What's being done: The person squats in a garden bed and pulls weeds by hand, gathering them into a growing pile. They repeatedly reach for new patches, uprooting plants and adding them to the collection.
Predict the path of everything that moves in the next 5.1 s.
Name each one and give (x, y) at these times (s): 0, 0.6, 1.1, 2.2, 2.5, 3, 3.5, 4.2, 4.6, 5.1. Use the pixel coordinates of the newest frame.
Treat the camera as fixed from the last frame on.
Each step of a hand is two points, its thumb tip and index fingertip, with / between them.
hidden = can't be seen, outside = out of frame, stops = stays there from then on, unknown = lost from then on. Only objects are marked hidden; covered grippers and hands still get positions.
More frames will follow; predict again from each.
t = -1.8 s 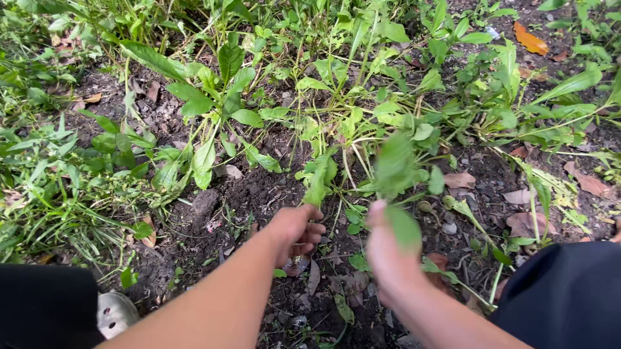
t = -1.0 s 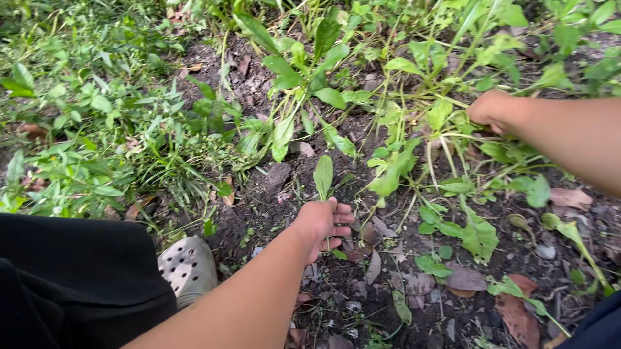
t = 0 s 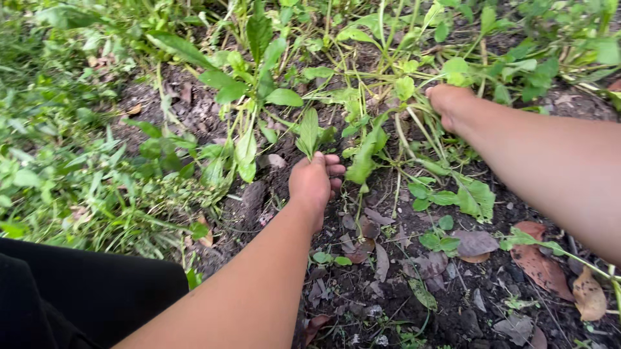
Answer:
small oval green leaf: (309, 131) (360, 68) (413, 99) (334, 98) (338, 99) (372, 56) outside hidden hidden hidden
reddish-brown dead leaf: (540, 264) (540, 264) (540, 264) (540, 264) (540, 264) (540, 264) (540, 264) (545, 263) (556, 290) hidden
left hand: (320, 155)/(338, 161) (376, 98)/(386, 105) (434, 119)/(447, 132) (353, 120)/(368, 133) (354, 119)/(368, 135) (398, 105)/(380, 98) (485, 123)/(482, 111) (450, 125)/(451, 124) (453, 132)/(455, 130) (393, 131)/(407, 119)
right hand: (433, 85)/(430, 78) outside (446, 84)/(441, 92) (413, 102)/(421, 87) (536, 113)/(546, 93) (461, 71)/(450, 98) outside (503, 230)/(505, 223) (516, 246)/(512, 241) (572, 70)/(577, 60)

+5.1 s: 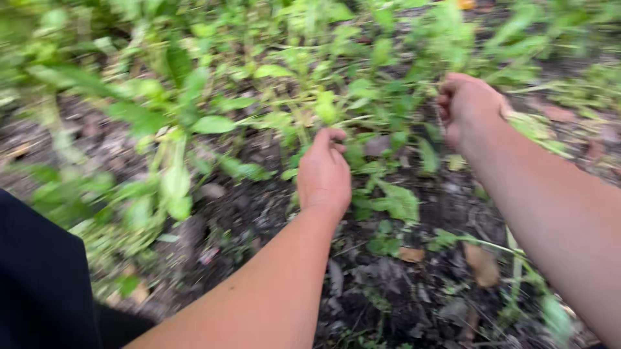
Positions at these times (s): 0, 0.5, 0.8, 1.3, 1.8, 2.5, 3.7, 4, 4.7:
left hand: (328, 149)/(338, 137) (190, 188)/(199, 181) (160, 150)/(168, 159) (73, 193)/(95, 197) (106, 187)/(132, 173) (94, 184)/(113, 170) (118, 197)/(143, 183) (114, 202)/(143, 190) (144, 187)/(165, 180)
right hand: (454, 89)/(456, 82) (181, 181)/(156, 155) (223, 90)/(240, 69) (164, 162)/(165, 155) (172, 167)/(184, 169) (209, 101)/(226, 96) (266, 75)/(263, 82) (280, 58)/(275, 63) (257, 61)/(271, 65)

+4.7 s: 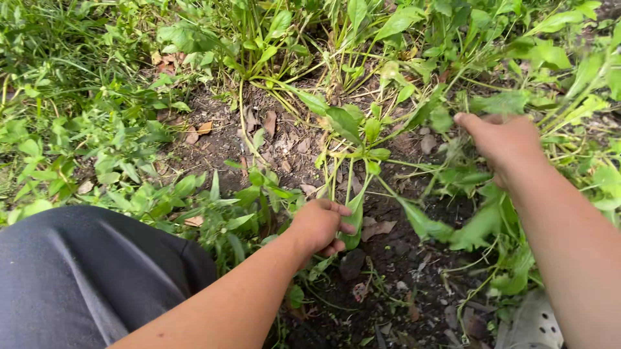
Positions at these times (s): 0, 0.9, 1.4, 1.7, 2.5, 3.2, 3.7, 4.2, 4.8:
leafy weed stalk: hidden (471, 56) (462, 66) (593, 171) (414, 118) (591, 261) hidden hidden hidden
left hand: (335, 219)/(348, 213) (352, 212)/(357, 211) (354, 218)/(360, 217) (339, 227)/(348, 225) (301, 188)/(310, 186) (519, 227)/(502, 223) unknown
right hand: (480, 118)/(490, 123) (473, 103)/(487, 101) (467, 100)/(489, 103) outside (384, 116)/(387, 124) outside unknown

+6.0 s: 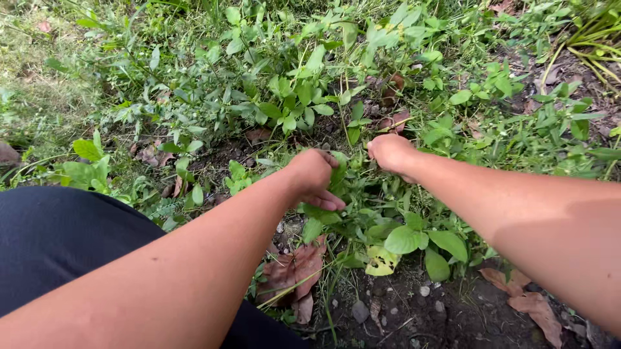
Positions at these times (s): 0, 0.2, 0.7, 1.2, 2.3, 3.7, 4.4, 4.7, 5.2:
bundle of leafy weeds: (347, 111) (351, 115) (322, 90) (327, 94) (291, 92) (320, 121) (318, 115) (363, 182) (327, 215)
left hand: (322, 177)/(337, 165) (326, 179)/(343, 168) (317, 127)/(333, 137) (312, 138)/(315, 152) (281, 136)/(281, 147) (309, 169)/(313, 184) (315, 164)/(318, 181) (348, 112)/(361, 136) (334, 181)/(340, 186)
right hand: (370, 149)/(374, 158) (371, 166)/(376, 181) (361, 152)/(355, 133) (514, 54)/(493, 51) (450, 185)/(451, 168) (363, 178)/(371, 180) (343, 197)/(347, 209) (374, 142)/(363, 155) (369, 194)/(386, 167)

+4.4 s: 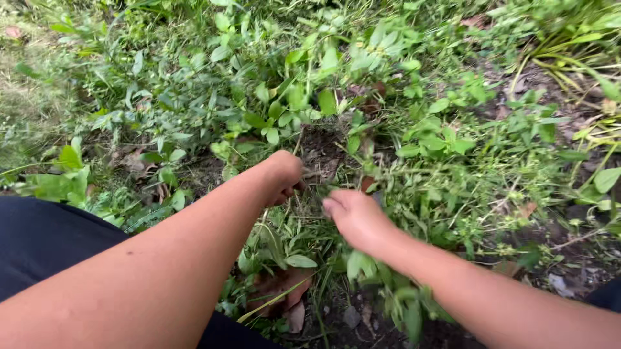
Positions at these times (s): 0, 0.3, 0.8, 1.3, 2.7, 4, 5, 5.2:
bundle of leafy weeds: (303, 121) (349, 185) (314, 220) (266, 229) (298, 225) (330, 255) (368, 267) (365, 271)
left hand: (301, 170)/(304, 186) (334, 117)/(346, 141) (321, 185)/(327, 191) (286, 179)/(282, 187) (322, 160)/(331, 181) (305, 184)/(310, 193) (344, 214)/(345, 231) (340, 215)/(345, 229)
right hand: (330, 202)/(334, 213) (359, 146)/(349, 159) (356, 198)/(371, 171) (518, 216)/(510, 204) (466, 154)/(454, 159) (396, 171)/(387, 186) (395, 198)/(409, 204) (385, 209)/(384, 213)

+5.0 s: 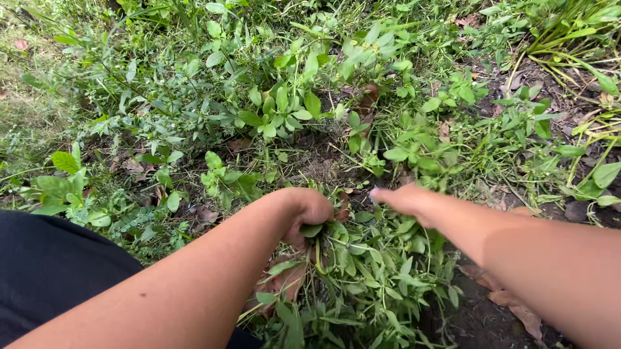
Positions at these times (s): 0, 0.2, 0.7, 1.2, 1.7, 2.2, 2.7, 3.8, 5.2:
bundle of leafy weeds: (359, 267) (356, 270) (356, 275) (361, 246) (355, 276) (350, 255) (352, 243) (355, 255) (276, 237)
left hand: (335, 214)/(336, 231) (331, 215)/(336, 229) (331, 209)/(335, 223) (341, 205)/(337, 207) (345, 239)/(345, 257) (328, 196)/(324, 210) (333, 199)/(331, 205) (329, 223)/(332, 219) (220, 227)/(232, 226)
right hand: (388, 198)/(403, 203) (380, 209)/(380, 213) (378, 213)/(385, 223) (374, 137)/(369, 149) (383, 120)/(378, 131) (378, 167)/(386, 192) (369, 213)/(366, 206) (370, 148)/(378, 151) (375, 140)/(379, 137)

